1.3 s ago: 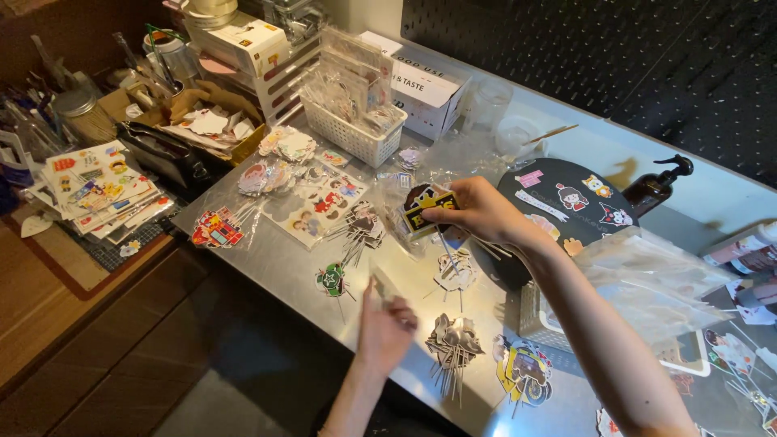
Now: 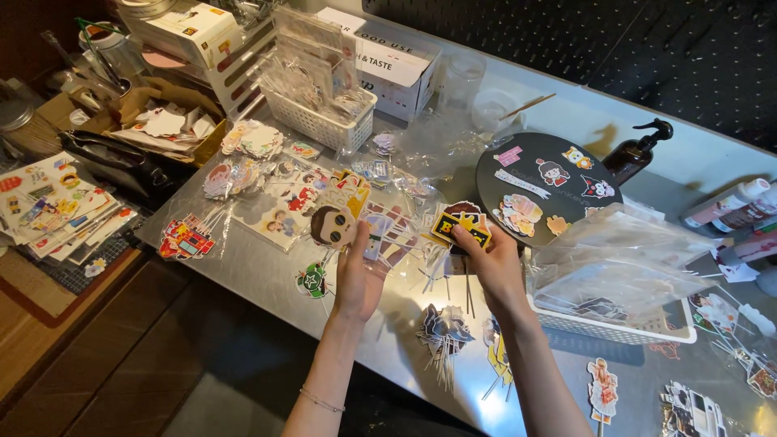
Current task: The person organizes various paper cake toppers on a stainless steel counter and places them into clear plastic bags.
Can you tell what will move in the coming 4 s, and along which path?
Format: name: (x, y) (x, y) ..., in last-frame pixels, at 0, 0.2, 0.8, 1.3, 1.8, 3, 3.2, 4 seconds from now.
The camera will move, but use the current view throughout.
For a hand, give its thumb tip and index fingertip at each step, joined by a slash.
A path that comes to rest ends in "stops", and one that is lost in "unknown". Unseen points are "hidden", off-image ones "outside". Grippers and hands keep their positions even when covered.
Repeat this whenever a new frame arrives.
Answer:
bunch of cake toppers with yellow and black BOSS sign: (460, 228) (456, 240) (436, 252) (420, 242) (391, 247) (357, 236) (352, 247) (369, 362)
clear plastic bag of sunglasses baby toppers: (361, 222) (353, 222) (356, 226) (363, 239) (355, 261) (348, 258) (346, 266) (405, 367)
left hand: (361, 222)/(373, 206) (356, 221)/(370, 203) (355, 223)/(380, 212) (382, 240)/(395, 245) (378, 257)/(363, 270) (389, 269)/(390, 256) (380, 267)/(384, 255) (361, 313)/(342, 257)
right hand: (446, 223)/(454, 230) (450, 236)/(447, 231) (431, 249)/(431, 236) (427, 255)/(436, 237) (428, 274)/(437, 255) (404, 264)/(399, 256) (406, 255)/(408, 230) (410, 288)/(392, 267)

